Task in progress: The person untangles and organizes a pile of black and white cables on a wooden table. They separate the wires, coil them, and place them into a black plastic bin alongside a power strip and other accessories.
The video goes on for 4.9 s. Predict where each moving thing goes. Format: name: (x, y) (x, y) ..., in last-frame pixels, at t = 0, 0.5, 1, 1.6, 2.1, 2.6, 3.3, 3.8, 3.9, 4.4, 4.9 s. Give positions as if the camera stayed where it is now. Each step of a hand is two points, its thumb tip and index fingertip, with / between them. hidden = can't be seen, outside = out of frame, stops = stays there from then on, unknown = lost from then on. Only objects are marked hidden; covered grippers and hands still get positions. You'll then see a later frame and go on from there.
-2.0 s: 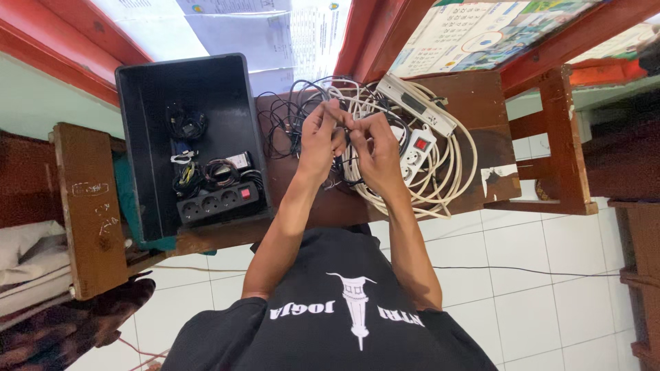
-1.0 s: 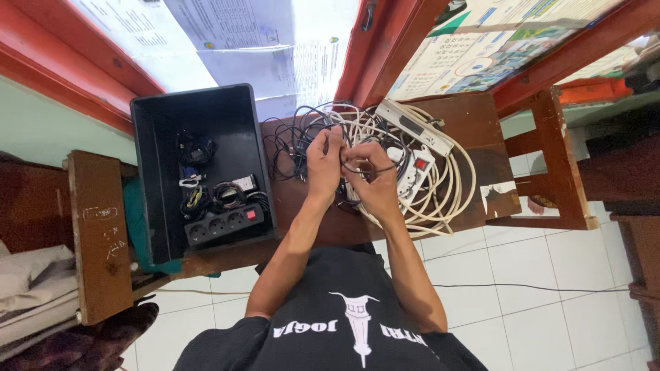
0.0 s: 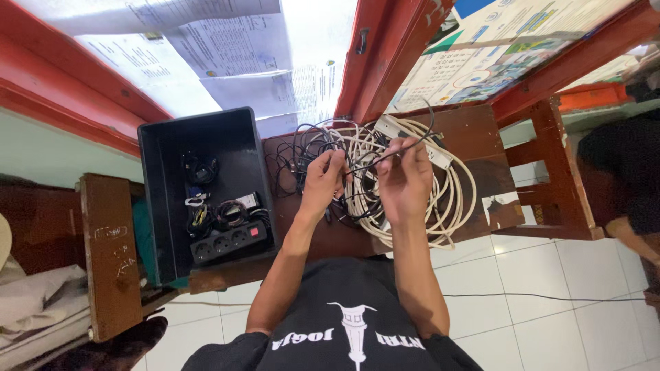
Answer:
thin black cable: (361, 180) (360, 183) (360, 182) (375, 190) (387, 191) (391, 191) (380, 186) (360, 184) (359, 184) (348, 178) (338, 173)
left hand: (340, 152)/(346, 169) (347, 150)/(350, 167) (343, 149)/(353, 163) (347, 155)/(351, 174) (358, 159)/(364, 182) (360, 159)/(365, 183) (335, 153)/(341, 175) (335, 152)/(336, 172) (339, 153)/(338, 174) (329, 148)/(326, 169) (300, 145)/(306, 167)
right hand: (412, 151)/(407, 146) (400, 148)/(389, 149) (396, 167)/(386, 174) (398, 181)/(398, 182) (403, 182)/(396, 179) (417, 185)/(413, 180) (453, 174)/(443, 183) (383, 182)/(369, 193) (370, 203)/(369, 200) (358, 191)/(357, 181) (351, 180)/(359, 167)

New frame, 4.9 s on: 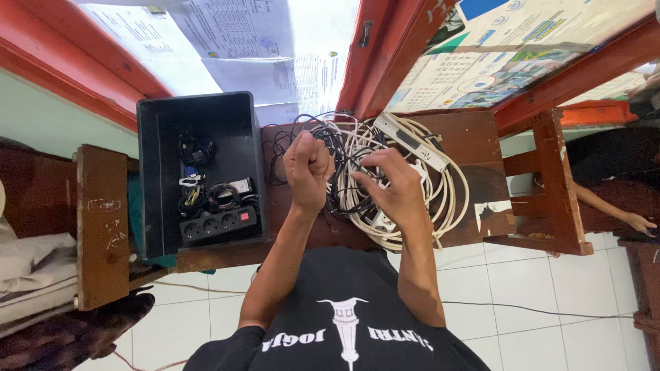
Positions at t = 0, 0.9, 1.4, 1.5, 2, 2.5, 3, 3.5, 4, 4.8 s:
thin black cable: (340, 167) (352, 171) (347, 157) (349, 155) (351, 164) (343, 173) (340, 156) (344, 158) (343, 151) (339, 150)
left hand: (303, 136)/(308, 159) (333, 148)/(332, 170) (321, 139)/(325, 160) (325, 140)/(330, 160) (332, 152)/(346, 163) (338, 145)/(339, 170) (317, 136)/(338, 149) (315, 138)/(346, 151) (321, 133)/(338, 137) (318, 129)/(334, 136)
right hand: (353, 175)/(363, 162) (380, 134)/(376, 139) (373, 146)/(360, 144) (367, 154)/(360, 143) (368, 153)/(365, 149) (348, 161)/(353, 160) (366, 144)/(363, 141) (349, 151)/(340, 154) (349, 154)/(345, 145) (350, 154)/(349, 148)

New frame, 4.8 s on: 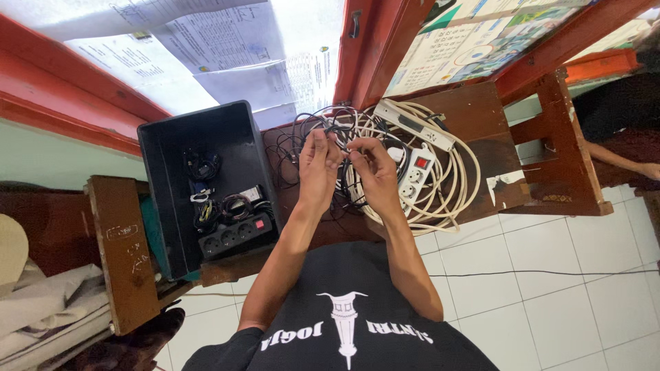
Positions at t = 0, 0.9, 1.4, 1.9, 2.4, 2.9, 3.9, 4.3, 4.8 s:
thin black cable: (340, 153) (335, 150) (321, 142) (322, 142) (324, 141) (320, 139) (347, 156) (352, 156) (363, 157)
left hand: (317, 134)/(334, 138) (294, 129)/(311, 135) (270, 124)/(291, 126) (274, 126)/(294, 128) (280, 124)/(302, 127) (267, 125)/(290, 128) (328, 133)/(340, 143) (327, 134)/(348, 145) (340, 149)/(362, 143)
right hand: (352, 154)/(350, 148) (394, 158)/(380, 164) (353, 181)/(346, 177) (335, 170)/(343, 153) (349, 167)/(344, 161) (423, 150)/(429, 157) (354, 155)/(362, 137) (374, 148)/(370, 149) (397, 137)/(382, 149)

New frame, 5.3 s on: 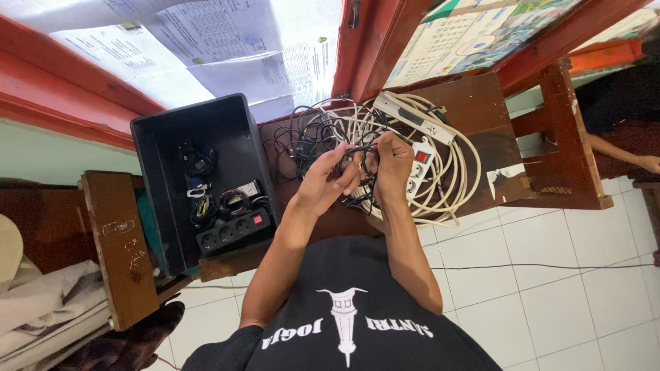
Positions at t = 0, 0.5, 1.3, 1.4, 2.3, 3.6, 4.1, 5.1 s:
thin black cable: (359, 163) (349, 153) (347, 150) (346, 150) (327, 142) (346, 142) (347, 146) (333, 148)
left hand: (338, 142)/(358, 164) (317, 134)/(342, 147) (320, 133)/(347, 142) (318, 132)/(346, 139) (289, 128)/(321, 127) (318, 131)/(346, 139) (324, 136)/(338, 153) (298, 128)/(315, 143)
right hand: (387, 137)/(373, 152) (366, 138)/(356, 139) (360, 143)/(357, 139) (363, 144)/(357, 138) (357, 167)/(359, 136) (359, 155)/(362, 132) (351, 153)/(359, 136) (368, 162)/(374, 162)

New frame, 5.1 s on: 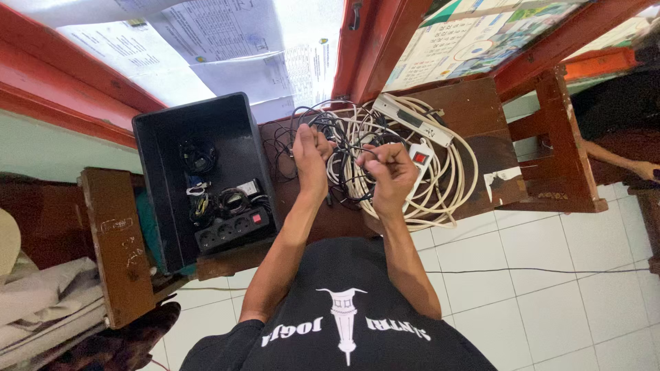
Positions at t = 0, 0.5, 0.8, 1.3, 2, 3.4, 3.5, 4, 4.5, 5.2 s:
thin black cable: (335, 146) (330, 145) (329, 145) (332, 145) (329, 149) (334, 150) (330, 150) (323, 147) (330, 148) (319, 148)
left hand: (301, 127)/(317, 142) (289, 130)/(307, 135) (292, 128)/(314, 128) (302, 130)/(322, 131) (298, 132)/(315, 131) (311, 134)/(317, 133) (301, 129)/(310, 130) (292, 129)/(307, 124) (316, 135)/(328, 129) (283, 125)/(303, 122)
right hand: (371, 161)/(377, 161) (367, 153)/(366, 156) (351, 168)/(345, 171) (348, 150)/(346, 147) (330, 186)/(335, 180) (371, 172)/(369, 179) (379, 189)/(378, 194) (339, 173)/(351, 187) (335, 163)/(339, 162) (353, 222)/(358, 220)

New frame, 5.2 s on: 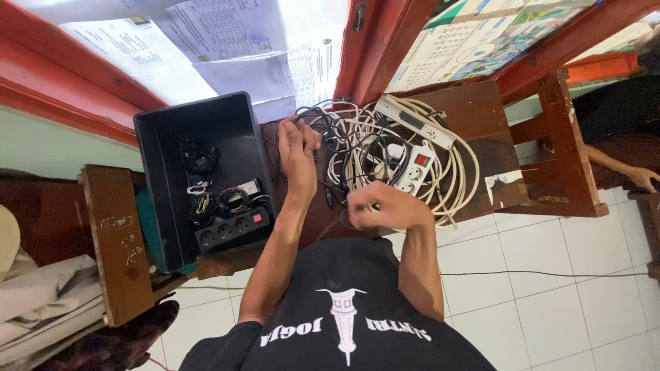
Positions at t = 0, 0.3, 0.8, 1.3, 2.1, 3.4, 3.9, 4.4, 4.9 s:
thin black cable: (322, 146) (335, 146) (347, 153) (349, 159) (345, 165) (348, 184) (351, 170) (356, 168) (359, 170)
left hand: (286, 123)/(306, 120) (299, 124)/(322, 123) (324, 142)/(346, 144) (333, 140)/(337, 160) (330, 142)/(348, 157) (346, 160)/(349, 186) (347, 153)/(351, 169) (331, 135)/(358, 151) (337, 138)/(358, 158)
right hand: (354, 221)/(359, 219) (357, 150)/(357, 144) (365, 145)/(366, 134) (360, 154)/(361, 144) (357, 159)/(359, 146) (354, 160)/(356, 154) (359, 165)/(360, 152) (372, 150)/(368, 144) (374, 150)/(369, 151)

